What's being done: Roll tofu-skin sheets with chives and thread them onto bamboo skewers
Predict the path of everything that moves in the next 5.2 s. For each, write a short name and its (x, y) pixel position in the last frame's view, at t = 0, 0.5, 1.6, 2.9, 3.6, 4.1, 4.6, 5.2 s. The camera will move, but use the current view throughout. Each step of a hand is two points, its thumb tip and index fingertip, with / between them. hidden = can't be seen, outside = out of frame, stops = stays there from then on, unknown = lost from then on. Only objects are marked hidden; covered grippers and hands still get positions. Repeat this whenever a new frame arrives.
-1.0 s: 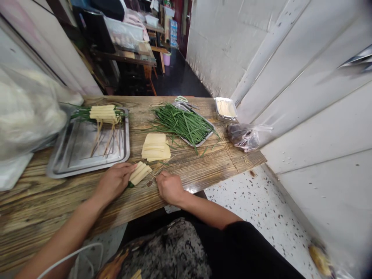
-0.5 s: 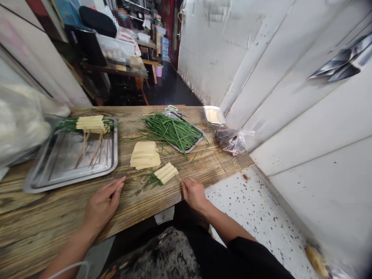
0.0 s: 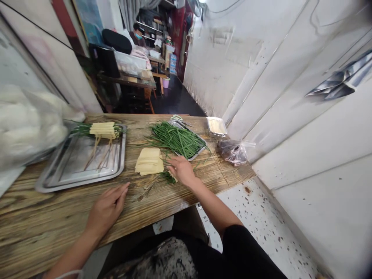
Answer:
square tofu-skin sheet: (150, 154) (149, 154) (133, 195) stops
small bunch of green chives: hidden hidden hidden hidden (204, 130) (191, 141) (176, 141) (92, 245)
left hand: (126, 192)/(131, 185) (129, 191)/(134, 186) (124, 213)/(132, 205) (117, 213)/(129, 210) (118, 205)/(127, 198) (117, 207)/(129, 199) (130, 185)/(137, 171) (147, 204)/(140, 211)
right hand: (168, 167)/(168, 167) (154, 157)/(153, 159) (194, 143)/(193, 143) (200, 141)/(199, 144) (207, 132)/(206, 136) (194, 140)/(193, 142) (194, 140)/(194, 144) (142, 200)/(146, 201)

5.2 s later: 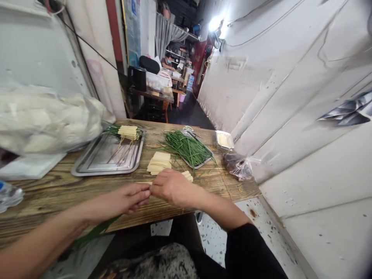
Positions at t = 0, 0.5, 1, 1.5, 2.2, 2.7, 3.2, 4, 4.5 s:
small bunch of green chives: (108, 223) (125, 225) (129, 222) (122, 229) (170, 177) (161, 180) (156, 177) (167, 179) (164, 173)
left hand: (156, 196)/(148, 204) (151, 195)/(150, 210) (155, 193)/(156, 205) (162, 201)/(146, 208) (170, 185)/(168, 179) (166, 195)/(166, 186) (167, 182)/(166, 180) (175, 183)/(174, 182) (170, 176)/(167, 180)
right hand: (150, 195)/(153, 197) (167, 195)/(166, 170) (160, 189)/(161, 171) (154, 201)/(149, 191) (164, 184)/(172, 193) (163, 187)/(172, 188) (161, 187)/(168, 192) (165, 190)/(173, 191) (166, 187)/(175, 189)

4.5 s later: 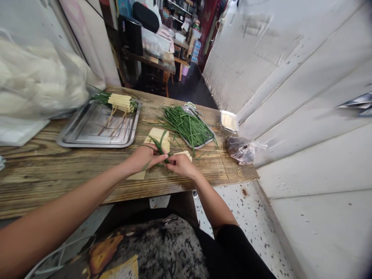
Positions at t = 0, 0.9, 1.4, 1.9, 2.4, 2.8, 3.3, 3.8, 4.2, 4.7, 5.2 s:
small bunch of green chives: (161, 151) (138, 161) (156, 157) (164, 160) (168, 163) (160, 163) (156, 156) (147, 151) (146, 153) (140, 160) (141, 152)
left hand: (168, 155)/(164, 158) (146, 153)/(135, 160) (143, 156)/(146, 151) (154, 161)/(157, 162) (153, 162)/(155, 166) (156, 164)/(153, 169) (152, 152)/(146, 162) (150, 154)/(145, 164) (152, 161)/(144, 165) (141, 166)/(130, 171) (141, 150)/(139, 160)
right hand: (164, 165)/(173, 168) (153, 165)/(154, 168) (164, 163)/(171, 160) (167, 165)/(175, 160) (159, 168)/(166, 164) (158, 167)/(166, 166) (146, 157)/(162, 159) (140, 148)/(147, 157) (148, 150)/(152, 150) (151, 161)/(153, 164) (145, 158)/(143, 165)

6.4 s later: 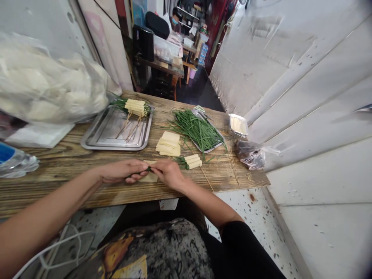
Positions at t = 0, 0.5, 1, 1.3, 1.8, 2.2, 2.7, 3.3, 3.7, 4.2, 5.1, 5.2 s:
square tofu-skin sheet: (150, 173) (150, 173) (148, 164) (148, 164) (147, 165) (145, 167) (147, 166) (147, 168) stops
left hand: (151, 167)/(147, 176) (145, 173)/(149, 173) (142, 175)/(148, 176) (139, 177)/(148, 178) (139, 178)/(148, 179) (141, 175)/(144, 175) (136, 183)/(148, 178) (142, 182)/(149, 179) (142, 181)/(148, 180) (140, 184)/(148, 180) stops
right hand: (149, 169)/(147, 172) (154, 174)/(151, 174) (152, 177)/(152, 178) (150, 182)/(152, 182) (149, 180)/(153, 180) (152, 176)/(152, 179) (151, 174)/(151, 176) (150, 170)/(151, 171) (147, 180)/(149, 180) (147, 181)/(146, 183) (147, 179)/(144, 173) (148, 180)/(146, 174)

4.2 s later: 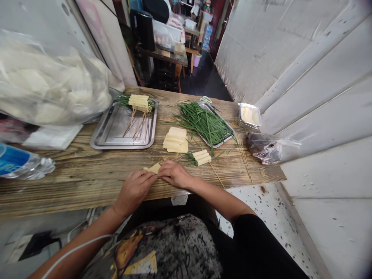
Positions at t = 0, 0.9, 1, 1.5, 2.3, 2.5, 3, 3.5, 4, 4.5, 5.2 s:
left hand: (150, 182)/(158, 178) (150, 185)/(158, 180) (150, 184)/(157, 180) (152, 180)/(156, 180) (148, 183)/(155, 178) (149, 181)/(155, 177) (151, 178)/(154, 176) (151, 178)/(155, 176) (152, 173)/(154, 176) (149, 178)/(156, 175) (150, 174)/(155, 172)
right hand: (157, 178)/(156, 180) (157, 177)/(154, 170) (158, 178)/(155, 171) (158, 179)/(161, 181) (157, 173)/(157, 176) (158, 172)/(158, 175) (157, 175)/(160, 177) (159, 175)/(162, 178) (154, 174)/(161, 177) (154, 173)/(157, 175) (155, 172)/(159, 171)

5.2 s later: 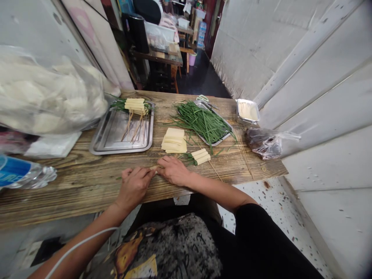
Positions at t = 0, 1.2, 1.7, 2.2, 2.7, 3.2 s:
bamboo skewer with tofu-chive rolls: (201, 157) (200, 156) (205, 160) (167, 183) stops
left hand: (150, 176)/(156, 174) (154, 171)/(155, 168) (150, 169)/(158, 166) unknown
right hand: (155, 174)/(159, 173) (201, 161)/(201, 159) (218, 173)/(214, 174) (187, 193)/(183, 197) (182, 193)/(179, 199) (182, 194)/(179, 199)

